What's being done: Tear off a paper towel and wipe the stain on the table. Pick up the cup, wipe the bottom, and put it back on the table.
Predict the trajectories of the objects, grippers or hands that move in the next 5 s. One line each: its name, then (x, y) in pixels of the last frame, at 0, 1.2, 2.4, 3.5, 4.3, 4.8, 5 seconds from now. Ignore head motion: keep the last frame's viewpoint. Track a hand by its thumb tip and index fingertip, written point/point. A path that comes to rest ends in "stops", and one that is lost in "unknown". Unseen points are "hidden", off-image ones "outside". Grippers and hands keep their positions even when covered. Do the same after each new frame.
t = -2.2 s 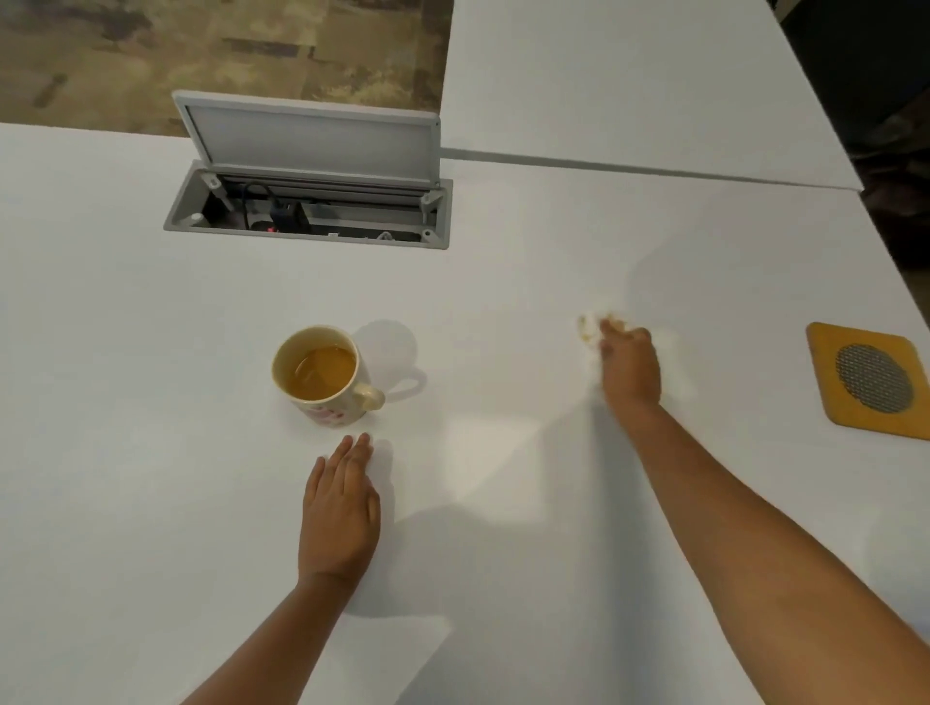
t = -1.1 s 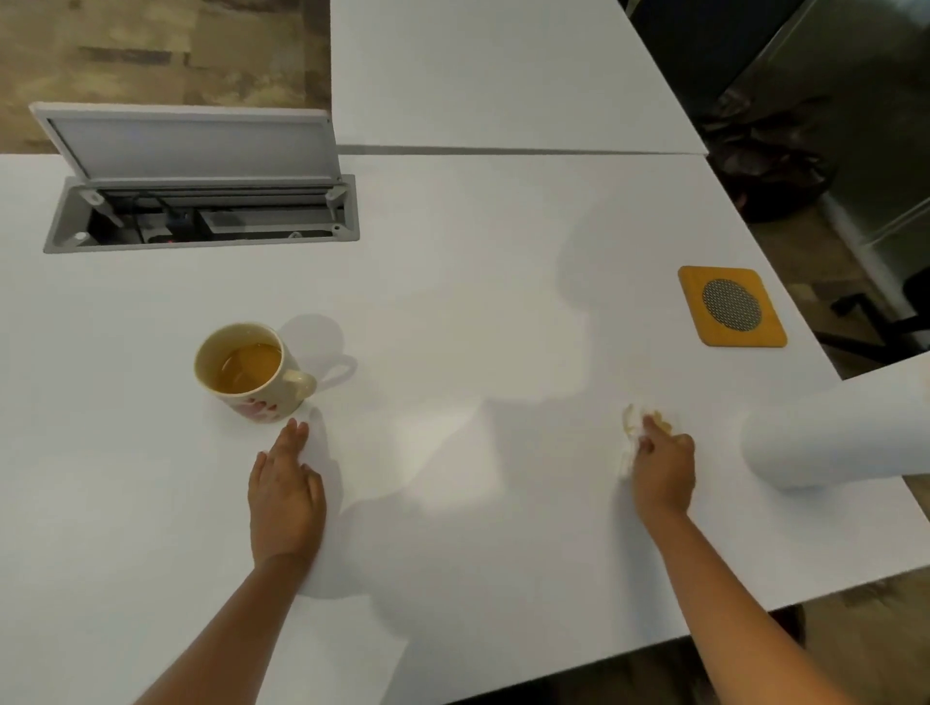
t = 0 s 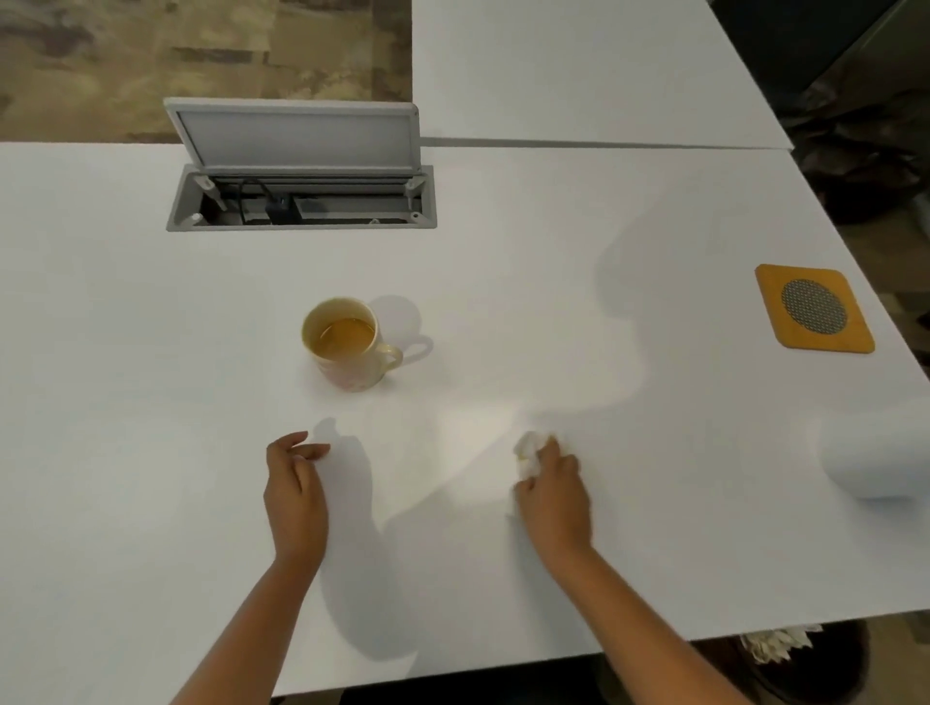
cream mug with red pattern: (347, 343) (347, 343) (342, 340) (424, 358) (624, 379) (622, 375) (619, 374)
crumpled stained paper towel: (532, 452) (508, 402) (635, 422) (620, 428) (586, 477) (581, 456) (600, 443)
left hand: (296, 461)/(308, 438) (408, 464)/(412, 434) (386, 337)/(394, 340) (373, 374)/(411, 408) (535, 372)/(577, 454) (529, 366)/(555, 434) (525, 365)/(537, 434)
right hand: (535, 474)/(555, 435) (528, 419)/(512, 400) (640, 411)/(638, 413) (623, 414)/(609, 414) (552, 429)/(513, 427) (561, 382)/(520, 381) (574, 361)/(529, 356)

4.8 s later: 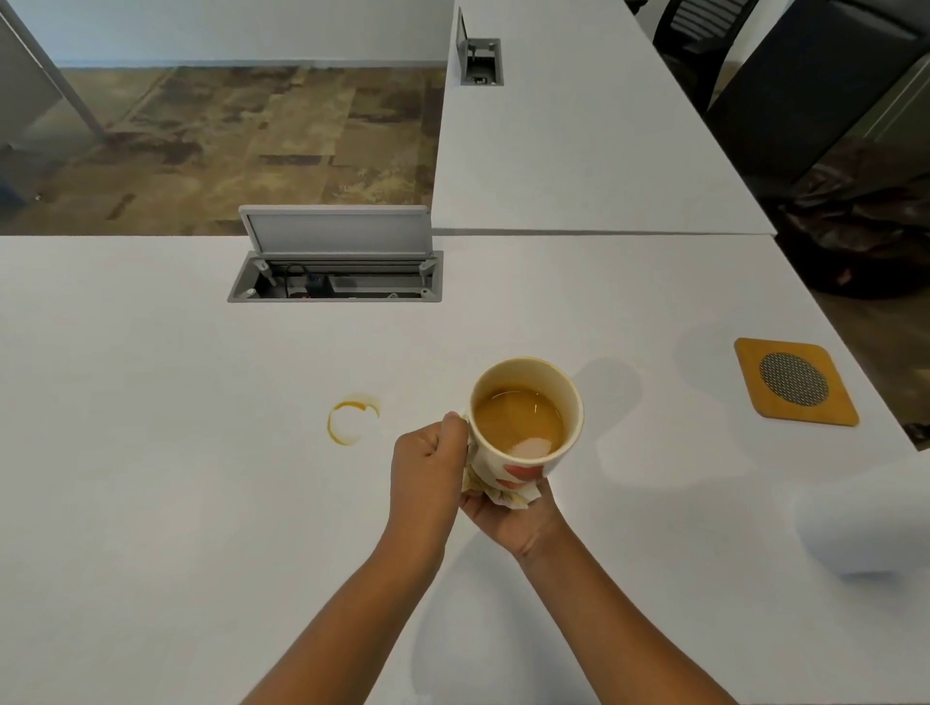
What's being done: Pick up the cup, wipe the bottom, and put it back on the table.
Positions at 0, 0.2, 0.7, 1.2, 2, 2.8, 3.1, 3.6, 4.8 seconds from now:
cream mug with red pattern: (523, 423) (518, 422) (516, 422) (537, 384) (455, 378) (495, 404) (486, 394) (516, 414) (531, 388)
crumpled stained paper towel: (506, 493) (525, 483) (569, 462) (548, 475) (516, 459) (532, 461) (541, 454) hidden (497, 460)
left hand: (456, 414)/(458, 463) (449, 412)/(442, 462) (443, 408)/(450, 455) (462, 376)/(475, 426) (381, 390)/(397, 419) (422, 406)/(438, 429) (413, 402)/(435, 431) (439, 409)/(445, 441) (467, 386)/(483, 426)
right hand: (489, 429)/(463, 429) (495, 412)/(468, 408) (546, 399)/(515, 386) (558, 425)/(519, 418) (520, 451)/(504, 446) (527, 445)/(520, 439) (546, 443)/(552, 419) (522, 423)/(506, 402) (501, 456)/(496, 420)

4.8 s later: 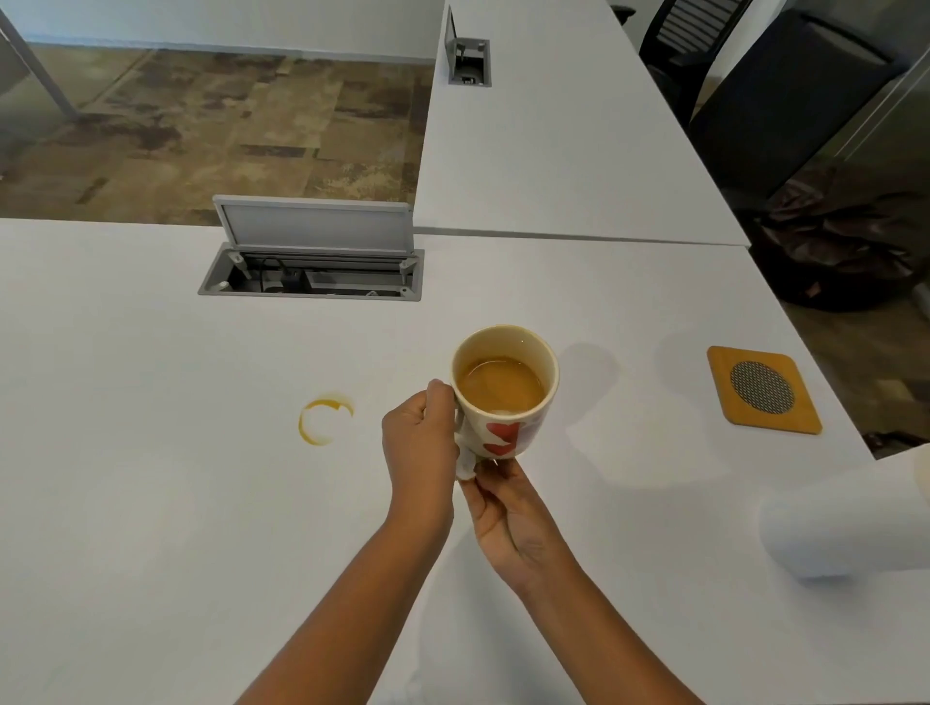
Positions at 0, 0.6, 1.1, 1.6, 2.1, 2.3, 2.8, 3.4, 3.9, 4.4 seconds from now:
cream mug with red pattern: (503, 391) (486, 399) (461, 394) (422, 404) (303, 406) (272, 396) (211, 368) (224, 349) (255, 362) (223, 390)
crumpled stained paper towel: (468, 464) (480, 460) (490, 458) (468, 416) (453, 387) (419, 391) (423, 380) (426, 367) (347, 444) (397, 360)
left hand: (439, 387)/(453, 429) (416, 390)/(426, 432) (390, 388)/(404, 427) (350, 406)/(365, 436) (234, 419)/(260, 448) (208, 412)/(233, 437) (158, 393)/(181, 400) (173, 374)/(191, 379) (206, 383)/(221, 393) (175, 416)/(190, 422)
right hand: (472, 459)/(468, 423) (498, 396)/(482, 381) (489, 465)/(476, 433) (433, 413)/(421, 399) (457, 388)/(450, 376) (433, 393)/(428, 388) (317, 388)/(321, 384) (434, 368)/(428, 364) (346, 445)/(354, 442) (401, 367)/(403, 353)

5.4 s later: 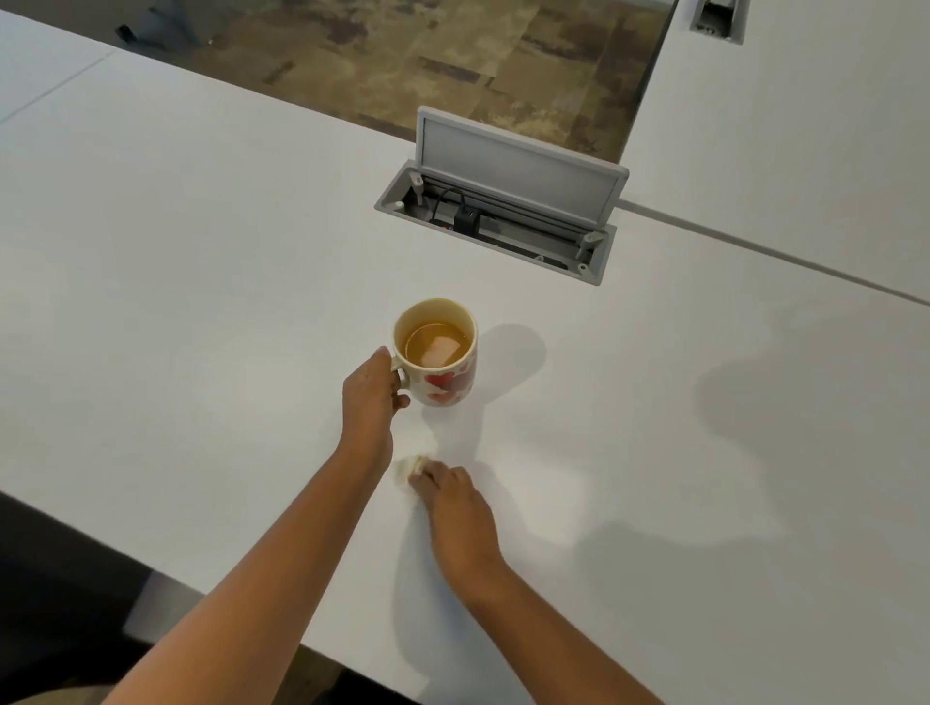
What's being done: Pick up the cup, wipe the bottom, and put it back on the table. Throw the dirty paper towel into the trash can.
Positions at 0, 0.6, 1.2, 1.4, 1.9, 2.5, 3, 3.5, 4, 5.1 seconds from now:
cream mug with red pattern: (436, 350) (444, 363) (434, 373) stops
crumpled stained paper towel: (414, 471) (780, 549) (558, 451) (443, 461) (672, 495) (526, 507) (576, 503) (907, 650) outside hidden
left hand: (384, 354)/(401, 367) (401, 367)/(415, 378) (392, 377)/(409, 386) (391, 372)/(412, 385) (471, 468)/(477, 465) (501, 485)/(518, 495) (555, 499)/(550, 473) (905, 662)/outside outside outside
right hand: (434, 500)/(415, 472) (761, 574)/(779, 565) (556, 474)/(558, 460) (450, 468)/(446, 452) (684, 519)/(682, 504) (528, 512)/(538, 492) (585, 500)/(580, 475) (877, 626)/(899, 626) outside outside

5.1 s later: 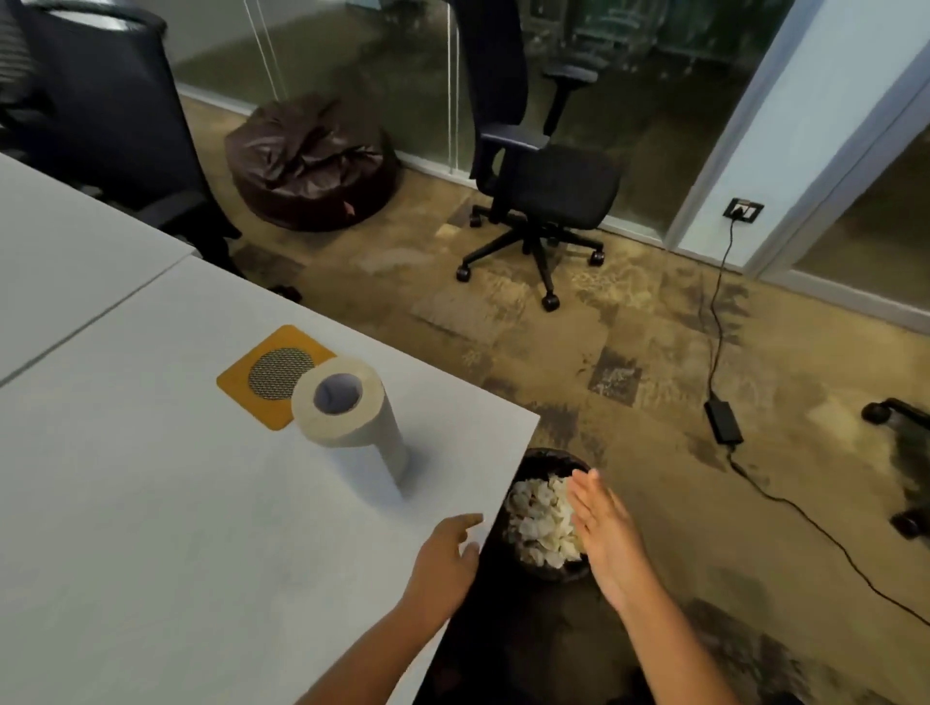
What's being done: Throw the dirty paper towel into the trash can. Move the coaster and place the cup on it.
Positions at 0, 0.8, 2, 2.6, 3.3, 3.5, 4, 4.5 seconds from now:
square wooden coaster with mesh center: (276, 374) (276, 374) (223, 423) (11, 680) outside outside outside outside
left hand: (472, 533)/(482, 509) (159, 472)/(180, 442) (146, 438)/(149, 435) outside outside outside outside outside
right hand: (587, 475)/(565, 472) (244, 476)/(250, 469) (231, 488)/(210, 492) (83, 695)/outside outside outside outside outside

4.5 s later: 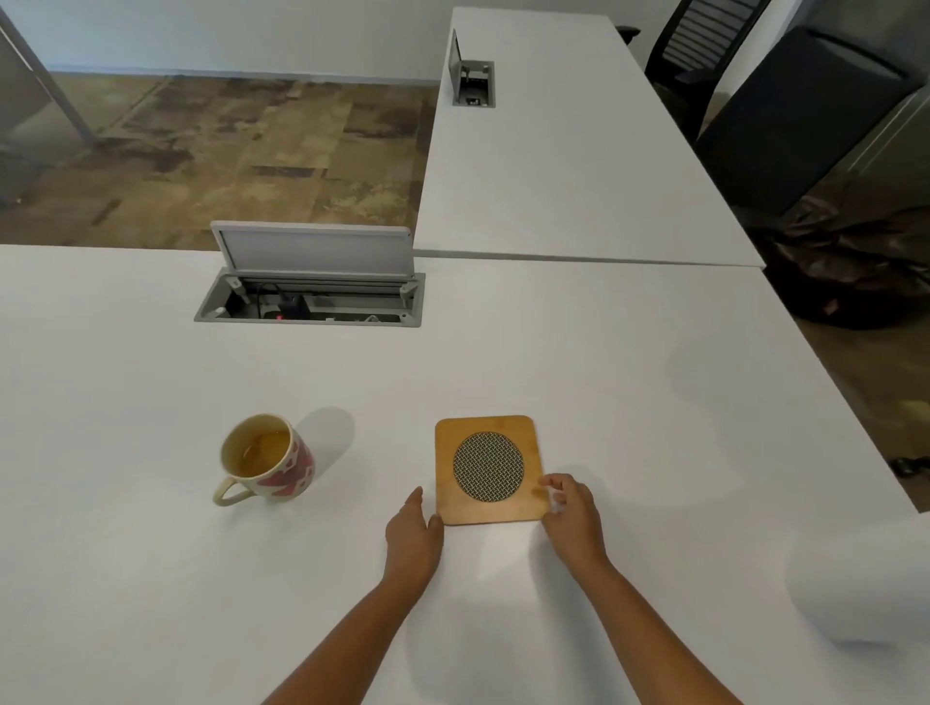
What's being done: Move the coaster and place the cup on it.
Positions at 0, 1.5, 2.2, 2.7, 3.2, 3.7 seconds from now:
cream mug with red pattern: (267, 456) (269, 458) (425, 432) (497, 444) (495, 450) (493, 456)
left hand: (430, 514)/(416, 488) (279, 482)/(241, 439) (437, 466)/(410, 409) (510, 476)/(479, 421) (506, 484)/(481, 427) (491, 462)/(450, 414)
right hand: (558, 518)/(539, 483) (260, 496)/(279, 432) (413, 473)/(437, 410) (480, 485)/(505, 423) (477, 491)/(500, 430) (522, 482)/(541, 425)

